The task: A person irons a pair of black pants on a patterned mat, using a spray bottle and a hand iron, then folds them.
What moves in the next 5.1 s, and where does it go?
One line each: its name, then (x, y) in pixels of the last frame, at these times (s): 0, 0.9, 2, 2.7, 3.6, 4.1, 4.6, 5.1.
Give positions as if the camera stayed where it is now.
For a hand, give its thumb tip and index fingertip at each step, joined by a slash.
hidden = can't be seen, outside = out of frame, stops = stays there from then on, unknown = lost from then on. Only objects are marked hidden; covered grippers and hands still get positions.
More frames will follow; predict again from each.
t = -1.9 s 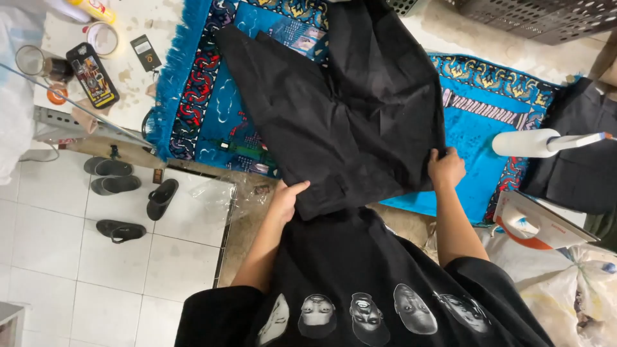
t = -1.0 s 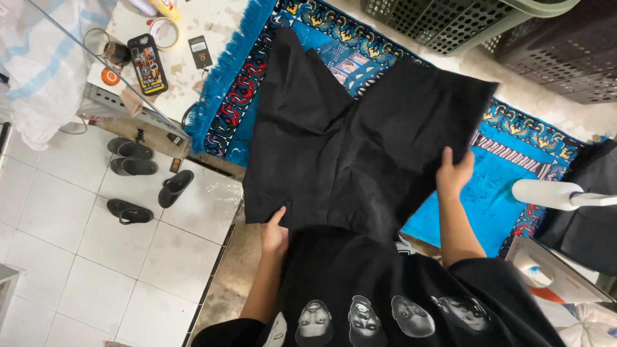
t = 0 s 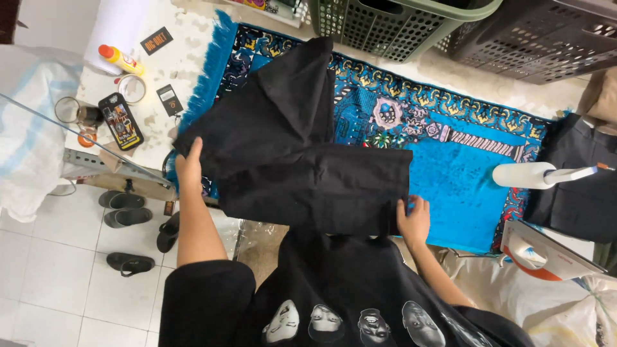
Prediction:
black shorts: (299, 154) (279, 151) (318, 129) (321, 142) (325, 153) (323, 148) (330, 146) (331, 151)
left hand: (200, 140)/(188, 154) (200, 142)/(189, 148) (225, 76)/(217, 67) (248, 172)/(222, 170) (225, 193)/(217, 193) (314, 228)/(315, 235) (331, 236)/(326, 245) (248, 208)/(253, 203)
right hand: (400, 201)/(410, 198) (325, 82)/(334, 68) (434, 122)/(438, 117) (393, 215)/(401, 226) (404, 238)/(414, 226) (406, 189)/(417, 177) (412, 163)/(427, 153) (395, 233)/(419, 235)

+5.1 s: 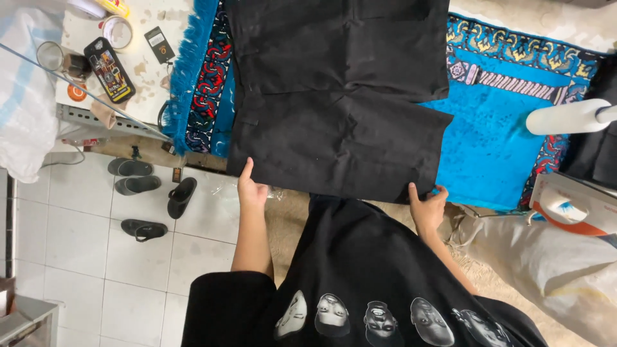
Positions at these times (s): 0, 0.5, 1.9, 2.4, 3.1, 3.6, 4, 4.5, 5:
black shorts: (339, 94) (336, 95) (341, 75) (355, 52) (356, 60) stops
left hand: (249, 155)/(254, 152) (237, 159)/(249, 150) (230, 6)/outside outside (289, 117)/(275, 94) (332, 110)/(319, 87) (380, 155)/(390, 134) (358, 124)/(356, 97) (293, 87)/(280, 63)
right hand: (410, 185)/(437, 187) (407, 193)/(421, 198) (467, 16)/(483, 10) (494, 4)/outside (389, 149)/(413, 128) (382, 148)/(399, 125) (435, 101)/(443, 112) (382, 134)/(399, 111) (385, 130)/(404, 120)

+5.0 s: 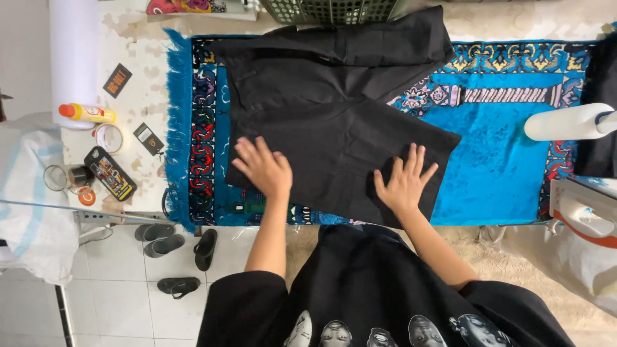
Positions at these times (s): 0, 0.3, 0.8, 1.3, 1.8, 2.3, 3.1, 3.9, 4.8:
white spray bottle: (573, 122) (573, 122) (573, 122) (573, 122) (545, 140) (407, 254) (341, 248) (322, 244) (355, 244)
left hand: (277, 154)/(259, 137) (355, 138)/(357, 114) (308, 134)/(302, 112) (248, 175)/(233, 161) (278, 233)/(260, 215) (244, 219)/(238, 204) (243, 179)/(225, 174) (231, 178)/(225, 177) (230, 175)/(224, 179)
right hand: (377, 173)/(395, 158) (356, 148)/(359, 121) (390, 142)/(401, 120) (469, 160)/(508, 152) (563, 125)/(592, 113) (394, 241)/(406, 230) (329, 239)/(336, 228) (302, 235)/(311, 223) (353, 227)/(362, 219)

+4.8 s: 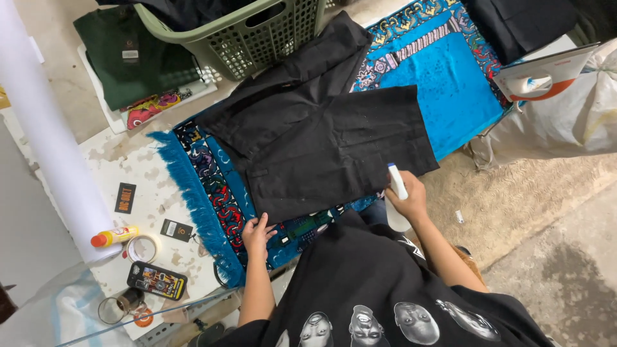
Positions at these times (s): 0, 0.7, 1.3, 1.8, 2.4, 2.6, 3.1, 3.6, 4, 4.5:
white spray bottle: (397, 203) (368, 224) (441, 193) (463, 88) (458, 73) stops
white and orange iron: (540, 77) (540, 77) (540, 77) (540, 77) (540, 77) (540, 77) (544, 79) (522, 134) (382, 138) (363, 121)
left hand: (265, 213)/(261, 220) (267, 216)/(261, 219) (269, 216)/(258, 218) (381, 194)/(358, 172) (391, 170)/(366, 151) (379, 168)/(360, 151) (382, 193)/(364, 178) (386, 198)/(379, 177) (379, 205)/(371, 179) (363, 210)/(375, 188)
right hand: (388, 189)/(391, 178) (354, 225)/(352, 215) (433, 174)/(441, 167) (464, 79)/(490, 59) (425, 150)/(439, 119) (422, 173)/(417, 146) (519, 96)/(568, 92) (533, 144)/(542, 144) (393, 139)/(395, 130) (369, 116)/(366, 109)

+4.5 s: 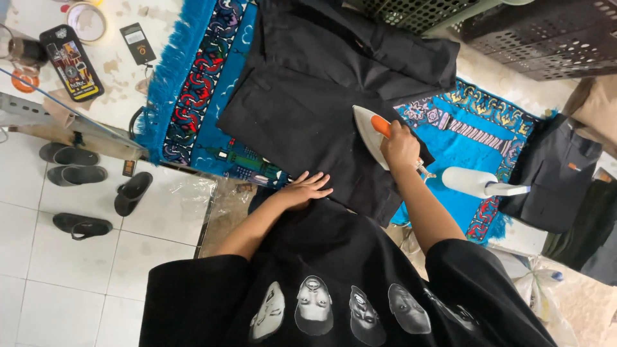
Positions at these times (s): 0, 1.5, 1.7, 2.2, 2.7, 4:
white and orange iron: (380, 137) (377, 140) (369, 136) (372, 135) (393, 134) (323, 121)
left hand: (307, 197)/(333, 191) (324, 175)/(327, 146) (323, 176)/(325, 147) (316, 180)/(319, 154) (314, 181)/(318, 154) (266, 156)/(254, 131)
right hand: (389, 139)/(393, 131) (384, 142)/(390, 135) (373, 139)/(378, 127) (378, 135)/(383, 126) (404, 134)/(408, 125) (325, 122)/(328, 111)

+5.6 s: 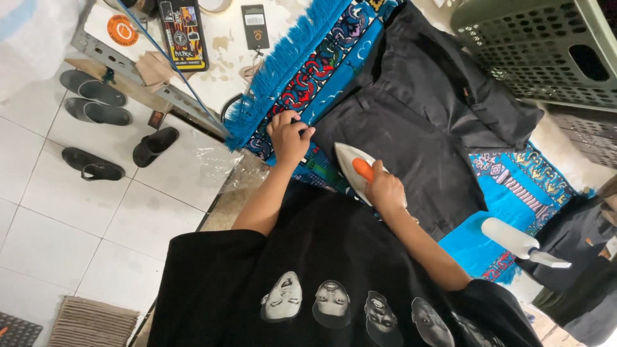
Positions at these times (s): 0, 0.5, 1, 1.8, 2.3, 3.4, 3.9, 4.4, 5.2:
white and orange iron: (362, 173) (392, 162) (354, 165) (348, 149) (416, 157) (453, 194) (452, 230) (517, 287) (523, 289)
left hand: (313, 130)/(306, 130) (311, 131)/(303, 131) (310, 134)/(304, 132) (306, 132)/(303, 132) (307, 133)/(303, 133) (370, 198)/(365, 177) (368, 202)/(356, 181) (380, 186)/(360, 182) (368, 172)/(368, 159)
right hand: (369, 184)/(376, 170) (400, 171)/(409, 161) (360, 179)/(365, 162) (352, 160)/(361, 153) (426, 161)/(436, 152) (465, 196)/(468, 190) (458, 233)/(463, 225) (514, 295)/(516, 307) (498, 285)/(519, 310)

